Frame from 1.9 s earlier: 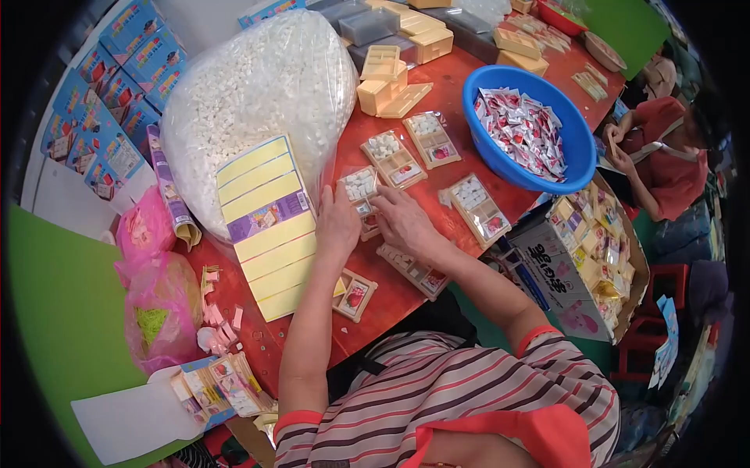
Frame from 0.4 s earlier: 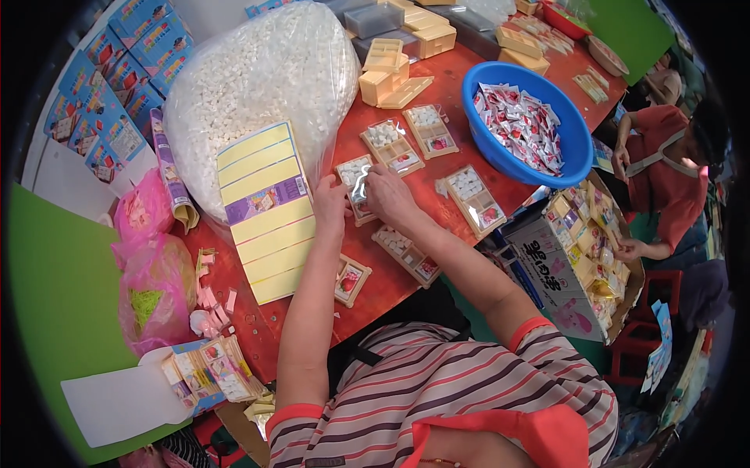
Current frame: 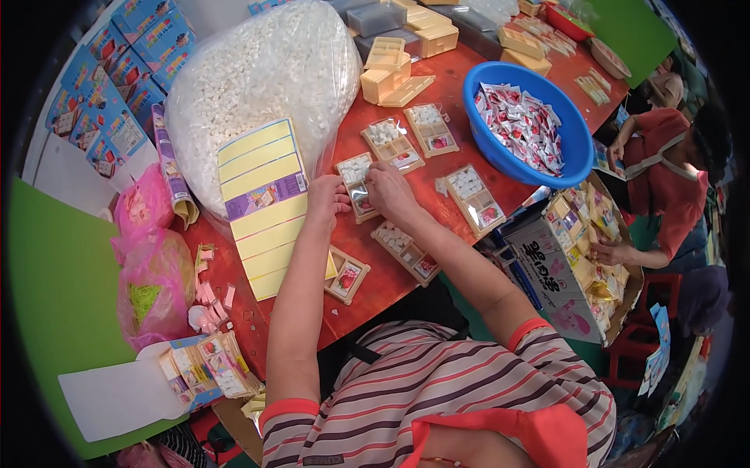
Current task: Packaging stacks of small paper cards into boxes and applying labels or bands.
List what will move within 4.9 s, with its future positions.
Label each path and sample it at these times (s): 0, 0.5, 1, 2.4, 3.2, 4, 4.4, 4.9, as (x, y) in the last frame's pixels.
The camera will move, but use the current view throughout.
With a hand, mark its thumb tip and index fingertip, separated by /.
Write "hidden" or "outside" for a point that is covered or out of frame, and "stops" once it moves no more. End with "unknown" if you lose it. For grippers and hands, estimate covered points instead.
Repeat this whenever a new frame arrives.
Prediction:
beige candy tray with clear lid: (360, 187) (359, 185) (356, 189) (286, 327) (294, 322) (287, 338) stops
yellow label backing sheet: (270, 209) (270, 209) (270, 209) (270, 209) (283, 208) (297, 216) (302, 240) (308, 292)
purple label strip: (266, 197) (266, 197) (266, 197) (266, 197) (276, 190) (279, 193) (274, 203) (268, 242)
left hand: (340, 176)/(346, 179) (349, 180)/(351, 186) (348, 187)/(349, 181) (320, 338)/(281, 321) (315, 324)/(284, 302) (244, 240)/(250, 225) (240, 250)/(247, 243) (260, 265)/(268, 254)
right hand: (370, 183)/(369, 182) (372, 181)/(370, 178) (371, 180)/(369, 169) (296, 321)/(286, 303) (314, 198)/(319, 173) (316, 185)/(304, 174) (323, 190)/(319, 169) (262, 255)/(256, 245)

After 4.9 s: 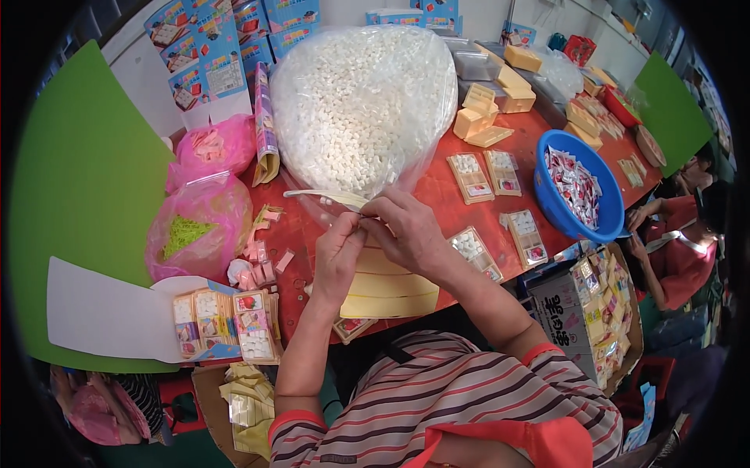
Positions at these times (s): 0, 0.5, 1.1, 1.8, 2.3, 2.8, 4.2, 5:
yellow label backing sheet: (384, 271) (391, 253) (356, 278) (209, 433) (307, 413) stops
purple label strip: (373, 212) (388, 194) (531, 152) (446, 128) (445, 224) (408, 265) (349, 302) (344, 328)
left hand: (362, 227)/(371, 221) (360, 236)/(369, 233) (406, 335)/(421, 324) outside (244, 424)/(221, 423) (347, 375)/(353, 361) (354, 349)/(340, 327) (317, 345)/(314, 335)
right hand: (368, 219)/(369, 207) (406, 183)/(399, 188) (566, 147)/(562, 134) (486, 105)/(468, 93) (485, 181)/(470, 169) (438, 228)/(425, 229) (387, 295)/(386, 291) (349, 307)/(353, 305)

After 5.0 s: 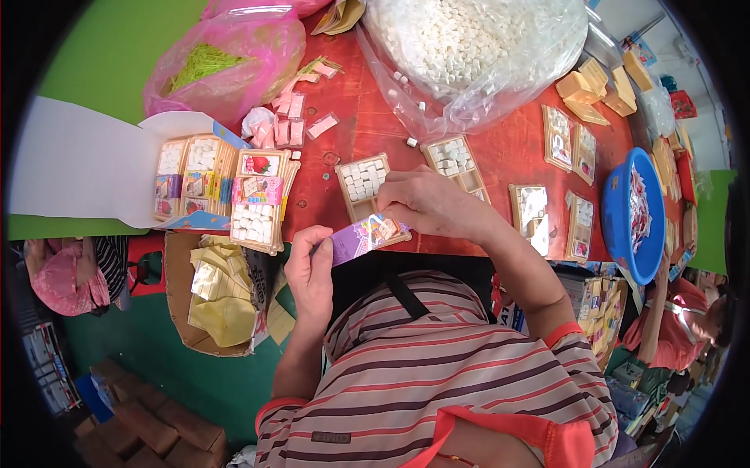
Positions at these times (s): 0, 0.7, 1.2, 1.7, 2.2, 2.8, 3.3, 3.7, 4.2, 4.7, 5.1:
beige candy tray with clear lid: (371, 199) (371, 199) (371, 199) (374, 200) (371, 202) (382, 221) (385, 221) (389, 221) (395, 235) (388, 273) (389, 299)
purple label strip: (370, 234) (368, 212) (367, 210) (368, 211) (369, 213) (385, 229) (386, 229) (394, 233) (403, 247) (423, 274) (412, 287)
left hand: (328, 243)/(329, 229) (326, 216)/(329, 193) (331, 217)/(325, 189) (387, 235)/(379, 201) (400, 242)/(388, 203) (400, 264)/(398, 230) (400, 264)/(396, 230) (374, 237)/(361, 201) (383, 250)/(384, 220) (372, 264)/(373, 262) (398, 296)/(391, 288)
right hand: (389, 211)/(394, 211) (384, 197)/(391, 195) (388, 200)/(388, 197) (390, 179)/(395, 178) (379, 163)/(378, 159) (372, 185)/(384, 177) (383, 195)/(372, 185) (395, 184)/(381, 173) (400, 201)/(385, 184) (435, 264)/(438, 254) (417, 285)/(418, 280)

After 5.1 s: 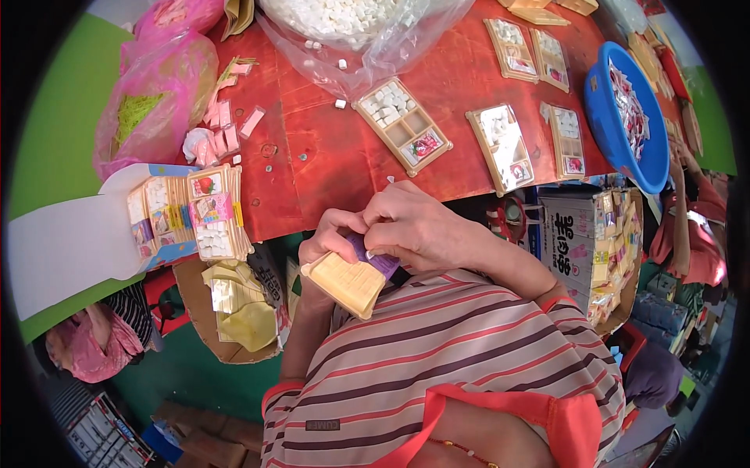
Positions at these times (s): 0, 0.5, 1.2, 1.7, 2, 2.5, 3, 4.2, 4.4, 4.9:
beige candy tray with clear lid: (353, 275) (358, 269) (360, 270) (365, 266) (361, 265) (352, 246) (366, 196) (252, 202) (273, 204) (282, 180)
purple label strip: (375, 256) (384, 252) (384, 250) (388, 255) (383, 254) (390, 254) (371, 209) (252, 206) (272, 208) (280, 185)
stack of labeled candy trays: (218, 213) (218, 213) (218, 213) (218, 213) (218, 213) (218, 213) (218, 213) (218, 213) (228, 201) (239, 182)
left hand: (361, 269)/(355, 262) (372, 272)/(355, 254) (375, 269)/(360, 256) (387, 263)/(376, 250) (383, 259)/(370, 251) (370, 233)/(363, 235) (358, 213)/(361, 188) (209, 245)/(221, 224) (222, 224)/(230, 207) (250, 190)/(248, 183)
right hand: (381, 253)/(378, 247) (373, 228)/(365, 208) (393, 244)/(395, 240) (393, 248)/(395, 243) (390, 246)/(387, 238) (392, 262)/(374, 230) (380, 215)/(368, 185) (243, 180)/(256, 139) (246, 187)/(258, 141) (252, 157)/(253, 149)

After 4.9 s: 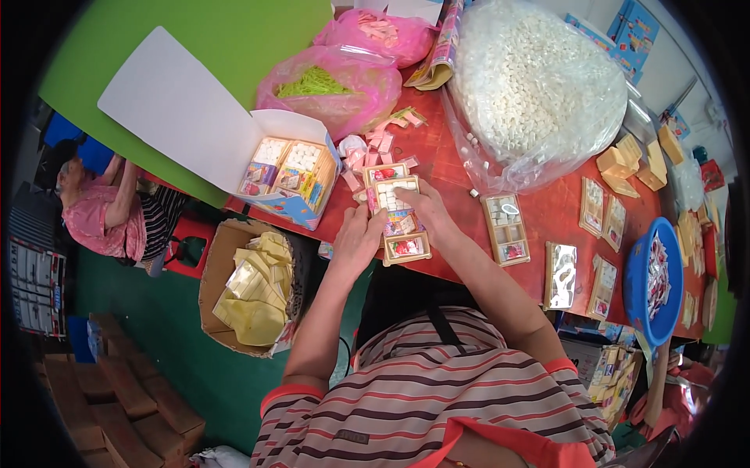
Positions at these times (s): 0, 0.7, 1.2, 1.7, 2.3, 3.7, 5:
beige candy tray with clear lid: (402, 220) (424, 215) (447, 248) (449, 271) (429, 233) (270, 153) (251, 152)
purple label strip: (401, 222) (425, 219) hidden hidden (428, 244) (262, 151) (248, 150)
stack of labeled candy trays: (387, 199) (408, 195) (447, 218) (450, 245) (429, 210) (274, 156) (261, 156)
left hand: (381, 211)/(372, 205) (389, 196)/(379, 182) (440, 262)/(404, 204) (436, 271)/(429, 224) (424, 239)/(404, 187) (228, 209)/(208, 194) (222, 204)/(199, 187)
right hand: (397, 189)/(394, 183) (424, 186)/(410, 177) (444, 263)/(483, 195) (438, 278)/(468, 203) (429, 254)/(437, 194) (264, 147)/(270, 144) (260, 159)/(286, 171)

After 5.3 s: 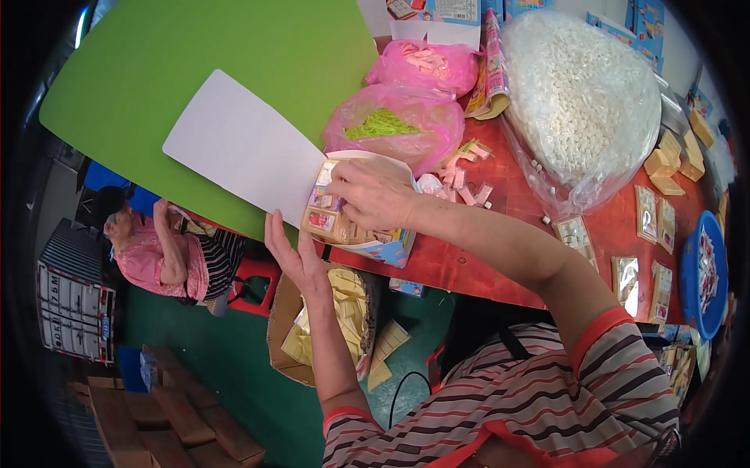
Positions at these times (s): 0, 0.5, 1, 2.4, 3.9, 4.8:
beige candy tray with clear lid: (575, 242) (575, 242) (575, 242) (568, 246) (554, 264) (552, 269)
left hand: (300, 231)/(276, 211) (303, 216)/(265, 200) (306, 218)/(268, 201) (559, 272)/(568, 245) (531, 197)/(535, 188) (492, 112)/(489, 110)
right hand: (348, 206)/(334, 191) (346, 184)/(341, 162) (353, 194)/(354, 202) (562, 268)/(574, 244) (558, 274)/(560, 255) (590, 297)/(592, 287)

